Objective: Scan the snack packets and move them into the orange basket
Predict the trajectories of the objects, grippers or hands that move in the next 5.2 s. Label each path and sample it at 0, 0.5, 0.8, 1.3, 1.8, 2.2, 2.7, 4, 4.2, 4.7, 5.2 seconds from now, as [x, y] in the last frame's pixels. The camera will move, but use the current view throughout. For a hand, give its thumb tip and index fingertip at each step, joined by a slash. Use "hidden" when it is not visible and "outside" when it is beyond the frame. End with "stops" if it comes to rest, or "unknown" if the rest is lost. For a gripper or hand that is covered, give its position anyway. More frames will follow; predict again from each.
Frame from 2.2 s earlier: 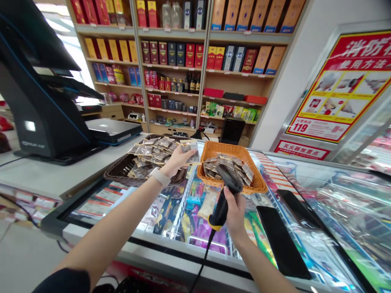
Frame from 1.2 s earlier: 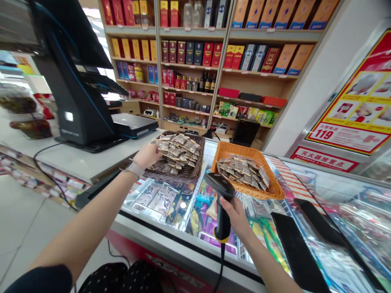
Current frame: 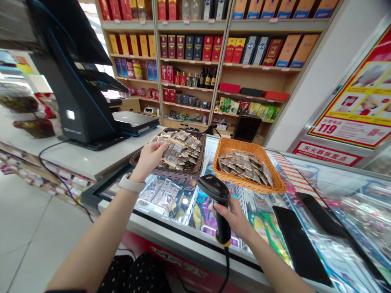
black and yellow barcode scanner: [220, 203] [217, 206] [216, 206] [216, 206] [240, 188] [269, 181] [260, 181] [216, 207] [217, 205] [221, 203] [219, 201]
small clear snack packet: [172, 152] [189, 166] [188, 167] [188, 167] [196, 154] [246, 148] [247, 158] stops
small clear snack packet: hidden hidden hidden hidden hidden hidden hidden [174, 151] [176, 151] [189, 157] [189, 159]
left hand: [169, 145]/[167, 154] [184, 168]/[182, 166] [183, 171]/[179, 172] [186, 173]/[182, 174] [193, 156]/[189, 159] [242, 149]/[241, 150] [231, 151]/[228, 149] [177, 156]/[169, 152] [177, 154]/[168, 153] [186, 164]/[178, 163] [187, 169]/[179, 162]
right hand: [213, 203]/[211, 206] [209, 206]/[210, 209] [208, 206]/[211, 211] [209, 206]/[211, 213] [239, 185]/[233, 190] [274, 174]/[265, 177] [262, 173]/[254, 175] [210, 206]/[206, 207] [211, 205]/[210, 208] [214, 203]/[213, 207] [213, 200]/[214, 207]

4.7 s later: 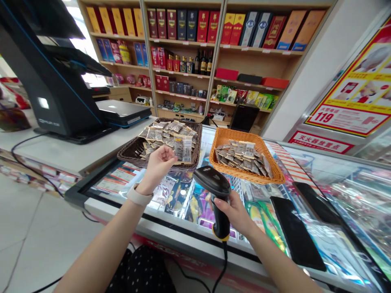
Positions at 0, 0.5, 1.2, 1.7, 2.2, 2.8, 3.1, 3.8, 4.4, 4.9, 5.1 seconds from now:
black and yellow barcode scanner: [218, 198] [216, 196] [217, 196] [230, 185] [252, 175] [232, 183] [229, 186] [225, 190] [218, 195] [219, 193] [221, 192]
small clear snack packet: [183, 149] [182, 152] [183, 151] [194, 142] hidden hidden hidden hidden hidden hidden hidden
small clear snack packet: hidden hidden hidden hidden hidden hidden [157, 130] [174, 139] [189, 150] [188, 148] [202, 132]
left hand: [179, 157]/[171, 157] [182, 162]/[172, 155] [182, 163]/[174, 158] [193, 152]/[187, 147] unknown
right hand: [211, 199]/[210, 202] [209, 196]/[210, 202] [208, 199]/[212, 203] [225, 183]/[223, 189] [252, 170]/[245, 171] [231, 179]/[224, 181] [226, 181]/[219, 182] [218, 190]/[218, 198] [211, 194]/[214, 203] [212, 192]/[212, 196] [215, 189]/[213, 192]

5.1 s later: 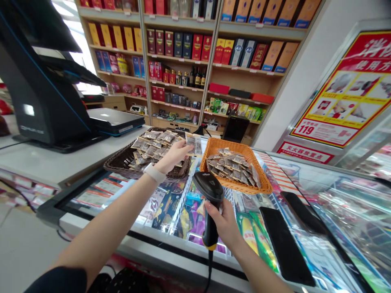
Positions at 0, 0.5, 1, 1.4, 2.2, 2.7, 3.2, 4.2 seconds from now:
black and yellow barcode scanner: [210, 203] [212, 204] [203, 210] [203, 211] stops
small clear snack packet: [193, 143] [216, 153] stops
small clear snack packet: hidden hidden hidden hidden [167, 151] [167, 137] [181, 157] [182, 166]
left hand: [196, 148]/[194, 149] [204, 159]/[207, 154] [172, 153]/[159, 149] [174, 156]/[162, 153] [165, 147]/[163, 151] [165, 139]/[152, 122] [184, 157]/[185, 146] [186, 157]/[189, 153]
right hand: [204, 201]/[202, 204] [205, 199]/[204, 205] [196, 207]/[194, 209] [195, 208]/[196, 212] [196, 210]/[199, 216] [196, 212]/[201, 219] [200, 207]/[202, 213] [198, 212]/[203, 220]

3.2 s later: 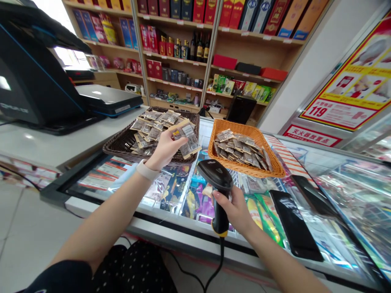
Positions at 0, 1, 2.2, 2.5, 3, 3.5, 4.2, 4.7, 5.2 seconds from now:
black and yellow barcode scanner: [219, 192] [218, 194] [237, 180] [231, 184] [228, 185] [225, 188] [220, 193] [223, 187] [241, 177]
small clear snack packet: [188, 138] [189, 148] hidden hidden hidden hidden hidden hidden hidden
small clear snack packet: hidden hidden hidden hidden hidden [190, 139] [189, 146] [187, 140] [244, 131]
left hand: [191, 139]/[192, 126] [194, 139]/[195, 134] [180, 131]/[178, 130] [180, 142]/[167, 139] [181, 148]/[170, 136] [196, 131]/[189, 125] [194, 140]/[188, 131] [190, 131]/[183, 126] [242, 124]/[237, 123]
right hand: [211, 191]/[213, 197] [210, 197]/[215, 203] [235, 176]/[226, 178] [228, 179]/[221, 183] [223, 181]/[218, 187] [219, 187]/[217, 194] [212, 192]/[213, 199] [216, 188]/[215, 193] [242, 170]/[234, 179]

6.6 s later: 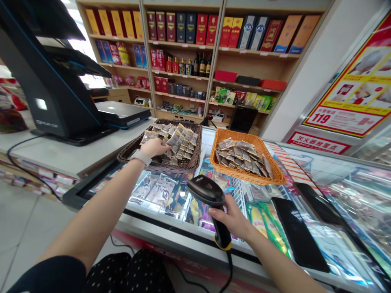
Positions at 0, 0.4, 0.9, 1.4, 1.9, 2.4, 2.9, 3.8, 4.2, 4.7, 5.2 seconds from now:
black and yellow barcode scanner: [214, 206] [222, 197] [222, 193] [222, 194] [259, 181] [267, 178] [245, 182] [216, 203] [215, 201] [219, 194] [258, 179]
small clear snack packet: [175, 142] [180, 128] [197, 147] [195, 148] [224, 140] [261, 152] [269, 157] stops
small clear snack packet: hidden hidden hidden hidden hidden hidden hidden [177, 147] [177, 150] [178, 151] [232, 140]
left hand: [172, 148]/[161, 151] [182, 134]/[177, 137] [199, 151]/[187, 153] [197, 151]/[185, 153] [222, 140]/[216, 138] [257, 151]/[256, 146] [175, 139]/[174, 133] [176, 147]/[174, 155] [176, 152]/[174, 160] [177, 151]/[176, 157] [236, 147]/[234, 144]
right hand: [207, 209]/[206, 210] [215, 199]/[216, 203] [217, 190]/[215, 196] [217, 193]/[214, 197] [261, 174]/[252, 175] [269, 172]/[262, 174] [247, 179]/[238, 177] [211, 207]/[212, 210] [210, 204]/[211, 213] [215, 194]/[214, 199] [258, 174]/[249, 176]

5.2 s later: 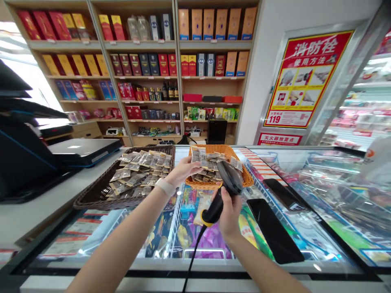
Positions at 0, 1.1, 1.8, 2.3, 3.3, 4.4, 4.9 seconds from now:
black and yellow barcode scanner: [224, 190] [197, 210] [193, 218] [193, 217] [211, 201] [194, 210] [187, 223]
small clear snack packet: hidden hidden [148, 176] [160, 174] [178, 159] hidden hidden
left hand: [204, 164]/[202, 161] [157, 177]/[149, 185] [147, 174]/[138, 177] [159, 187]/[152, 190] [177, 166]/[171, 168] [128, 171]/[119, 171] [129, 174]/[116, 166]
right hand: [221, 186]/[218, 189] [191, 209]/[187, 211] [185, 219]/[189, 225] [185, 217]/[187, 222] [206, 198]/[203, 202] [189, 207]/[186, 211] [178, 225]/[179, 228]

